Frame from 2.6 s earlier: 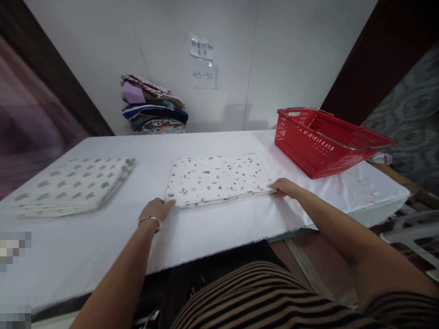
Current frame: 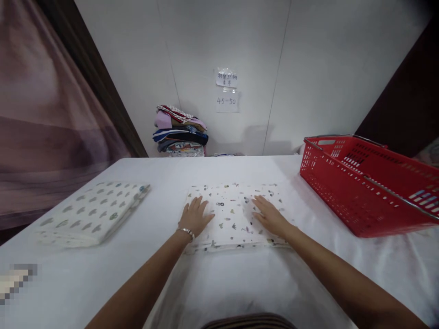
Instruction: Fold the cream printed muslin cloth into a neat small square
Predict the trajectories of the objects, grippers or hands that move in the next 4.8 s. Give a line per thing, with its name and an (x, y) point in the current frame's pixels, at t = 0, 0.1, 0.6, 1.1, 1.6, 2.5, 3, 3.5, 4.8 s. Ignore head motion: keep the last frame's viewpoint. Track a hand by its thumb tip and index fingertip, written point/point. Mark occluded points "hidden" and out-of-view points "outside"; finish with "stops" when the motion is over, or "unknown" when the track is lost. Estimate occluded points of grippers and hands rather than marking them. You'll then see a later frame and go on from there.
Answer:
left hand: (211, 215)/(205, 203) (213, 212)/(206, 201) (212, 203)/(207, 196) unknown
right hand: (255, 213)/(251, 201) (239, 205)/(238, 192) (235, 197)/(238, 187) (274, 183)/(279, 189) (273, 183)/(276, 183) (257, 199)/(258, 190) (229, 227)/(228, 212) (197, 223)/(196, 224) (187, 218)/(187, 222)

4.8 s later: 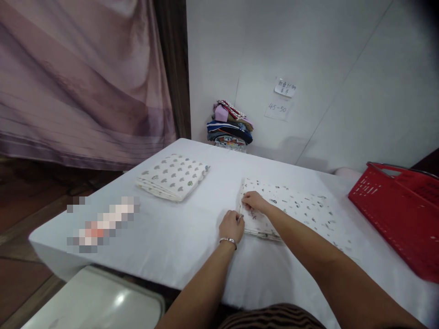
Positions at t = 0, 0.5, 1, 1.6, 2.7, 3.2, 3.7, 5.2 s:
cream muslin cloth with small mixed prints: (288, 210) (291, 212) (290, 211) (298, 219) (290, 211) stops
left hand: (240, 217)/(240, 220) (239, 221)/(239, 221) (238, 221)/(239, 220) (238, 218)/(238, 216) (243, 212)/(236, 214) (245, 213)/(236, 215) (255, 216)/(247, 209) (269, 231)/(270, 232)
right hand: (243, 201)/(243, 204) (246, 188)/(242, 187) (247, 206)/(242, 198) (272, 236)/(265, 225) (368, 256)/(361, 256) (350, 246)/(358, 253) (342, 242)/(337, 237) (306, 240)/(299, 240)

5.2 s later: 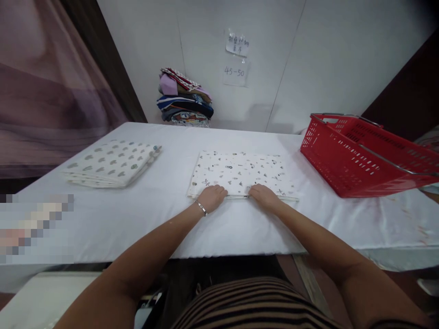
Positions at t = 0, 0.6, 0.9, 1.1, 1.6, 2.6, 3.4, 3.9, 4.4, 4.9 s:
left hand: (221, 195)/(223, 197) (225, 196)/(225, 196) (223, 196)/(226, 196) (221, 196)/(226, 195) (222, 194)/(224, 195) (218, 193)/(221, 193) (216, 195)/(220, 194) (212, 192)/(219, 190) (214, 195)/(220, 192) (212, 196)/(219, 192)
right hand: (253, 195)/(249, 197) (251, 195)/(247, 195) (254, 195)/(247, 195) (256, 195)/(247, 192) (254, 196)/(247, 194) (254, 195)/(248, 192) (255, 198)/(246, 193) (256, 194)/(248, 190) (248, 191)/(241, 186) (228, 166)/(227, 159)

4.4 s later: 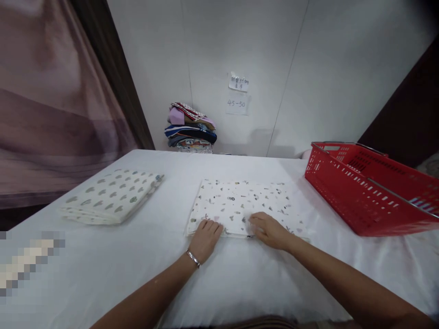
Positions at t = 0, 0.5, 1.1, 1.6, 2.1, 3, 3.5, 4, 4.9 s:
left hand: (216, 233)/(223, 228) (214, 234)/(222, 228) (215, 234)/(222, 228) (213, 232)/(221, 226) (212, 232)/(221, 225) (211, 231)/(222, 224) (235, 235)/(240, 226) (241, 233)/(244, 228) (259, 227)/(257, 230)
right hand: (253, 230)/(245, 222) (231, 197)/(230, 188) (205, 194)/(205, 185) (223, 193)/(223, 184) (242, 198)/(242, 189) (289, 205)/(288, 198) (315, 239)/(310, 233) (309, 235)/(300, 228) (288, 231)/(284, 232)

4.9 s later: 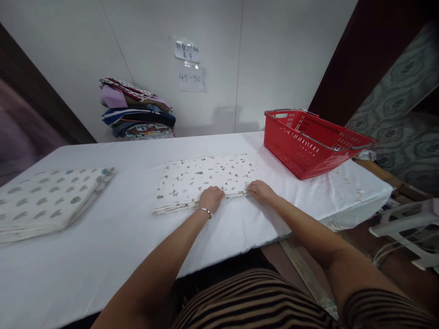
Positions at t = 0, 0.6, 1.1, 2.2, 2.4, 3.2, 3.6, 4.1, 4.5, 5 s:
right hand: (249, 191)/(246, 193) (248, 190)/(246, 193) (249, 189)/(246, 192) (249, 194)/(246, 195) (249, 194)/(245, 193) (252, 196)/(246, 193) (255, 193)/(248, 189) (258, 191)/(251, 188) (263, 192)/(254, 186) (253, 181)/(258, 182)

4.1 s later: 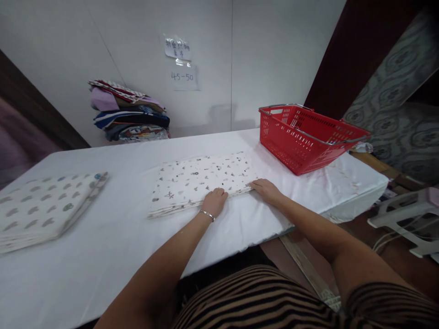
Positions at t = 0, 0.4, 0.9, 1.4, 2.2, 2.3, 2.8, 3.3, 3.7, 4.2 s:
left hand: (222, 198)/(226, 198) (218, 201)/(227, 198) (220, 201)/(227, 199) (222, 203)/(228, 199) (151, 221)/(151, 225) (153, 220)/(153, 224) (152, 222)/(153, 224) (152, 222)/(153, 224) (149, 219)/(152, 220) (149, 219)/(152, 221)
right hand: (255, 189)/(247, 186) (260, 190)/(251, 184) (250, 179)/(254, 180) (254, 178)/(258, 174) (186, 200)/(184, 203) (168, 206)/(166, 209) (158, 210)/(159, 215) (156, 214)/(159, 217) (154, 217)/(157, 218) (152, 218)/(156, 218)

